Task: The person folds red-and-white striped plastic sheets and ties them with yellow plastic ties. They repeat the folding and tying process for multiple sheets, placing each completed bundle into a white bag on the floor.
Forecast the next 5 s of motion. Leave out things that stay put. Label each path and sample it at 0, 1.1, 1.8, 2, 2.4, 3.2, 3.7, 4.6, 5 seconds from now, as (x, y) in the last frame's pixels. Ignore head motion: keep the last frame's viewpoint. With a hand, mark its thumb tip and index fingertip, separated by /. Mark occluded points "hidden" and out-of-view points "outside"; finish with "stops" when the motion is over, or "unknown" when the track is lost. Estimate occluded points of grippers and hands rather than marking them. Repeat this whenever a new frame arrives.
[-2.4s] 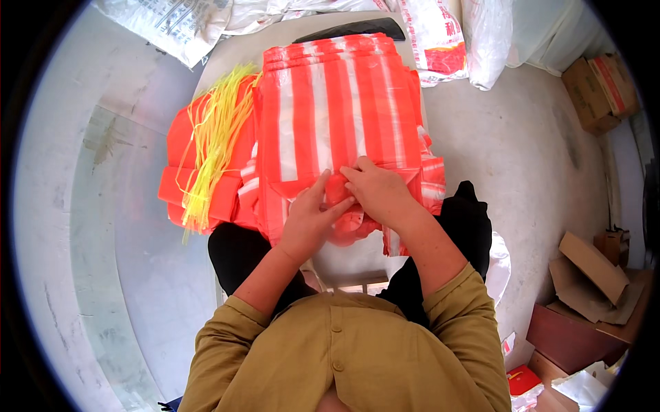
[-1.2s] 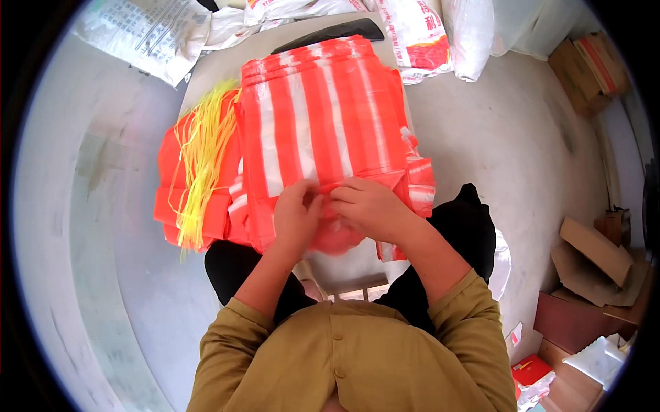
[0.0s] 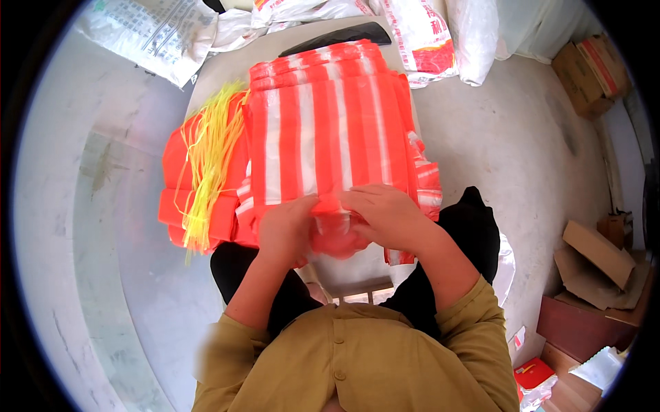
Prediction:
red-and-white striped plastic sheet bundle: (330, 146) (328, 160) (326, 159) (326, 158) (327, 159) (327, 174) (332, 189) stops
left hand: (302, 221)/(314, 200) (282, 226)/(279, 219) (275, 199)/(270, 202) (269, 206)/(266, 205) (280, 226)/(273, 206) (249, 204)/(254, 195) (253, 197)/(261, 195) (264, 191)/(262, 198) (277, 205)/(264, 188)
right hand: (359, 220)/(342, 199) (354, 199)/(351, 194) (393, 184)/(388, 173) (390, 191)/(387, 187) (388, 209)/(381, 184) (402, 179)/(403, 171) (402, 173)/(400, 158) (358, 208)/(356, 179) (340, 224)/(328, 187)

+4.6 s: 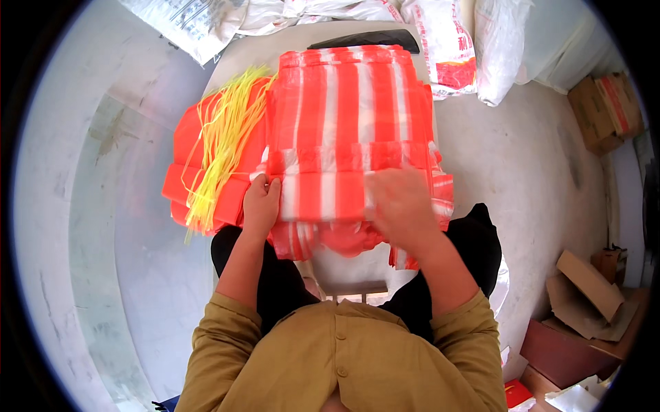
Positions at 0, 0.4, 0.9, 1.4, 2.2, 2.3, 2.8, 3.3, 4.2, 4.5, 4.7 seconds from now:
red-and-white striped plastic sheet bundle: (345, 187) (344, 188) (342, 187) (343, 189) (344, 164) (345, 163) (357, 182) (361, 184) (371, 191) (375, 188) (377, 188)
left hand: (275, 180)/(272, 188) (288, 196)/(277, 177) (300, 221)/(308, 184) (285, 213)/(295, 195) (312, 183)/(323, 157) (303, 181)/(314, 159) (347, 205)/(343, 186) (354, 213)/(343, 190) (362, 223)/(351, 194) (369, 223)/(342, 179) (370, 229)/(357, 180)
right hand: (370, 209)/(371, 180) (349, 223)/(342, 185) (383, 213)/(367, 179) (406, 207)/(398, 176) (377, 174)/(365, 155) (389, 171)/(380, 150) (408, 152)/(417, 127) (373, 176)/(379, 143) (378, 184)/(404, 142) (368, 193)/(398, 142) (372, 193)/(394, 142)

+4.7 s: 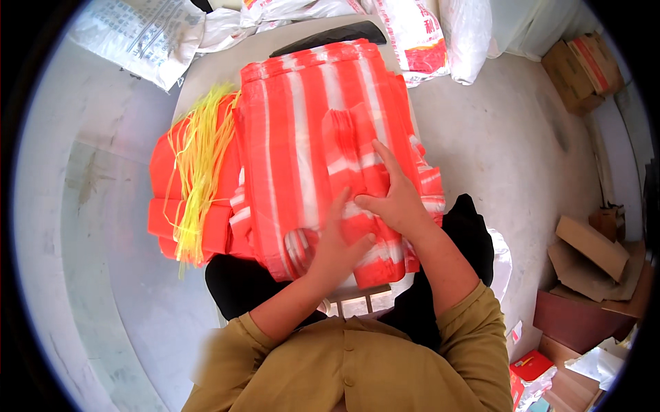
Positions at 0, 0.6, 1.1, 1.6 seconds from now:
left hand: (362, 236)/(341, 188) (375, 269)/(368, 226) (227, 226)/(216, 214) (213, 227)/(209, 228)

